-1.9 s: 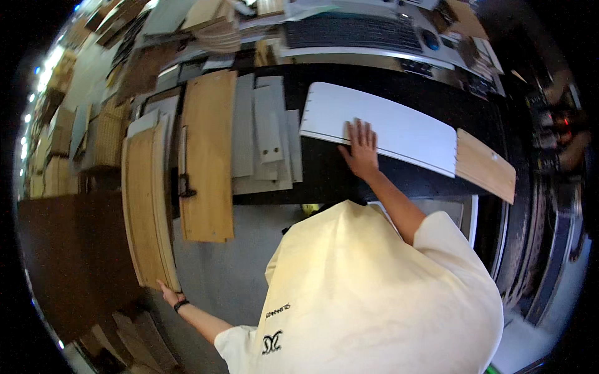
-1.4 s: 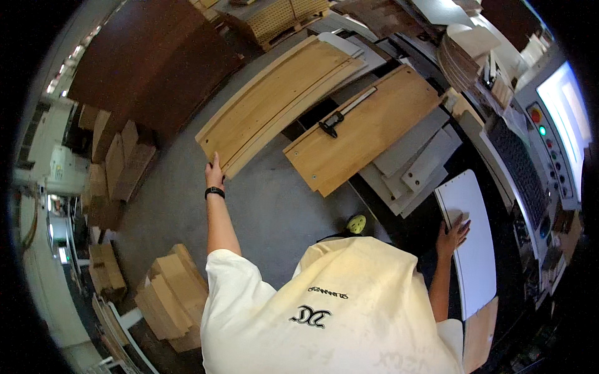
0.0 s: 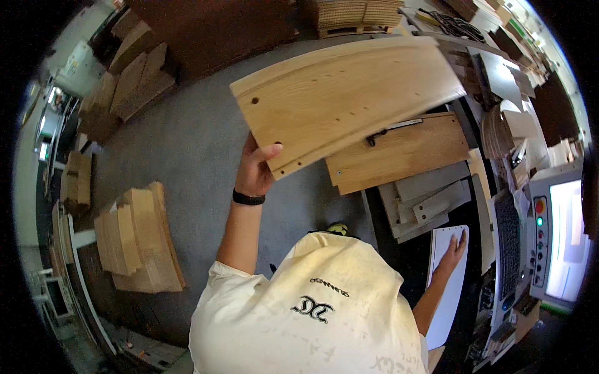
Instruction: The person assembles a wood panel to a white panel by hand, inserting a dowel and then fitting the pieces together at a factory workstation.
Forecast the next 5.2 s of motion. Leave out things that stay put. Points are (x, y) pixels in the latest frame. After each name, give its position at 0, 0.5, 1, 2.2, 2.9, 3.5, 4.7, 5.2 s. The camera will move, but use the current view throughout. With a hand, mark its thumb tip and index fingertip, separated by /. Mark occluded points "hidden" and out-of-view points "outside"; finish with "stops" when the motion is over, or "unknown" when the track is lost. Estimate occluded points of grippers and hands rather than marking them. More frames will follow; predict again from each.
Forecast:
light wood panel with drilled holes and rounded edge: (344, 101) (423, 182) (465, 264) (400, 361) (391, 373) (407, 352) (416, 343) (423, 330)
black-handled screwdriver: hidden hidden hidden (517, 160) hidden hidden (485, 248) (438, 295)
left hand: (279, 148)/(278, 118) (362, 228)/(375, 168) (428, 312)/(462, 258) (468, 258)/(471, 255) (403, 256)/(419, 240) (472, 203)/(473, 194) (471, 238)/(470, 239) (436, 296)/(430, 298)
right hand: (456, 237)/(463, 231) (469, 236)/(459, 217) (464, 298)/(464, 279) outside outside outside/(392, 371) (419, 366)/(422, 357) (419, 352)/(421, 344)

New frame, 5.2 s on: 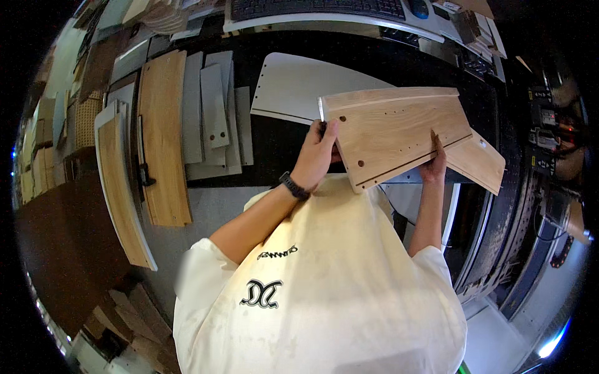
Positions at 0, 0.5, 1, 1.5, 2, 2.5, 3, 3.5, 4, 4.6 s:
light wood panel with drilled holes and rounded edge: (398, 134) (399, 124) (388, 135) (386, 139) (384, 141) (384, 141) (381, 141) stops
black-handled screwdriver: (323, 126) (311, 131) (312, 136) (320, 158) (317, 151) (317, 149) (319, 152) stops
left hand: (332, 122)/(338, 126) (331, 124)/(337, 129) (332, 132)/(336, 137) (327, 158)/(324, 161) (325, 150)/(326, 150) (325, 145)/(328, 150) (326, 148)/(330, 150) (328, 150)/(331, 151) (329, 155)/(332, 156) (328, 156)/(328, 154)
right hand: (438, 137)/(429, 129) (426, 149)/(435, 162) (335, 105)/(345, 100) (343, 101)/(354, 100) (338, 108)/(352, 100) (339, 108)/(349, 96) (338, 105)/(355, 101) stops

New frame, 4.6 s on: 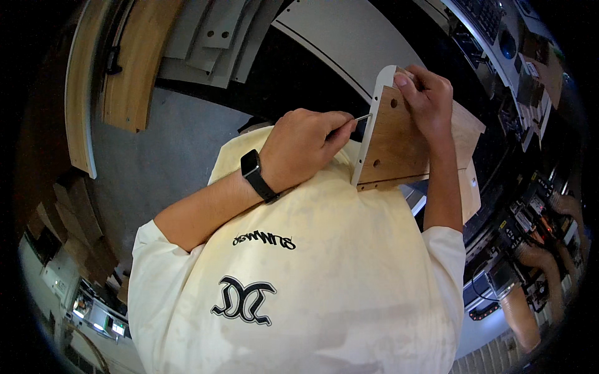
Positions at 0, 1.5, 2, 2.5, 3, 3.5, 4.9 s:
black-handled screwdriver: (346, 124) (357, 118) (356, 116) (360, 112) (356, 113) (351, 113) (344, 149)
left hand: (350, 128)/(348, 123) (349, 121)/(339, 119) (351, 116)/(334, 133) (362, 120)/(355, 120) (355, 109)/(350, 98) (360, 119)/(338, 123) (353, 153)/(343, 166)
right hand: (388, 76)/(404, 82) (370, 96)/(397, 72) (366, 90)/(394, 72) (370, 83)/(394, 63) (374, 80)/(401, 59) (383, 79)/(405, 63) (375, 91)/(401, 76)

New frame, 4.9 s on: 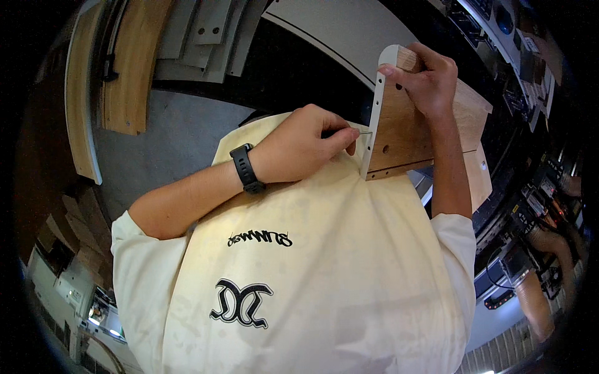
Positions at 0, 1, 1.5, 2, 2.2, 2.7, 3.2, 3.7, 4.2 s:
black-handled screwdriver: (346, 133) (341, 140) (340, 139) (333, 138) (337, 138) (342, 138) (350, 130) (359, 121) (354, 131)
left hand: (356, 135)/(346, 150) (352, 140)/(345, 147) (354, 139)/(341, 144) (345, 137)/(337, 150) (351, 136)/(343, 146) (351, 139)/(343, 140) (347, 130)/(342, 117) (356, 127)/(326, 126) (356, 140)/(334, 139)
right hand: (373, 71)/(399, 56) (372, 69)/(396, 58) (367, 71)/(394, 61) (372, 69)/(398, 53) (372, 68)/(399, 54) (371, 72)/(394, 57) (363, 66)/(394, 41) (364, 64)/(391, 48) (370, 70)/(397, 43)

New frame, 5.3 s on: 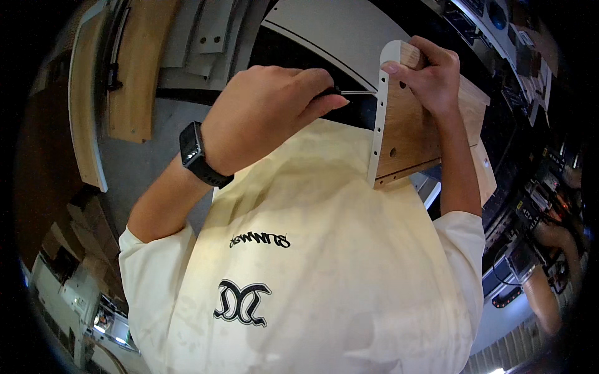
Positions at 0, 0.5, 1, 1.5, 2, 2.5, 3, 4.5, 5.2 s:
light wood panel with drilled holes and rounded edge: (421, 129) (419, 126) (415, 128) (422, 121) (425, 104) (438, 93) (428, 95) (422, 100) (431, 101)
black-handled screwdriver: (339, 93) (355, 106) (358, 111) (232, 21) outside hidden hidden hidden hidden
left hand: (334, 107)/(314, 96) (352, 121)/(329, 108) (355, 128)/(335, 114) (297, 54)/(282, 56) outside/(185, 1) unknown
right hand: (378, 67)/(399, 51) (371, 66)/(396, 51) (361, 73)/(385, 50) (369, 68)/(398, 61) (360, 59)/(390, 50) (337, 46)/(370, 44) (325, 49)/(345, 40) (367, 65)/(369, 54) (383, 81)/(384, 64)

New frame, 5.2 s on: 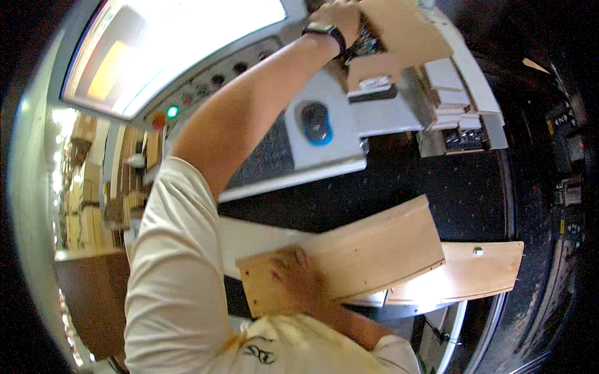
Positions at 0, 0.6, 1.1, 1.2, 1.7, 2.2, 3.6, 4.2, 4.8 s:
light wood panel with drilled holes and rounded edge: (346, 260) (319, 267) (289, 282) (277, 290) (252, 307) (246, 308) (254, 302) (258, 306) (250, 311)
small dark metal dowel pin: hidden (217, 274) (226, 268) (223, 270) (207, 280) (204, 294) (208, 294) (212, 295) (218, 295)
left hand: (351, 18)/(353, 9) (218, 270)/(221, 268) (226, 267)/(230, 264) (222, 269)/(227, 265) (207, 282)/(207, 276) (204, 296)/(204, 290) (210, 294)/(208, 289) (209, 295)/(207, 291) (215, 299)/(214, 293)
right hand: (275, 276)/(274, 262) (262, 256)/(258, 237) (263, 254)/(260, 236) (254, 258)/(250, 239) (224, 268)/(226, 248) (211, 270)/(215, 249) (220, 265)/(222, 245) (225, 268)/(225, 248) (219, 275)/(217, 255)

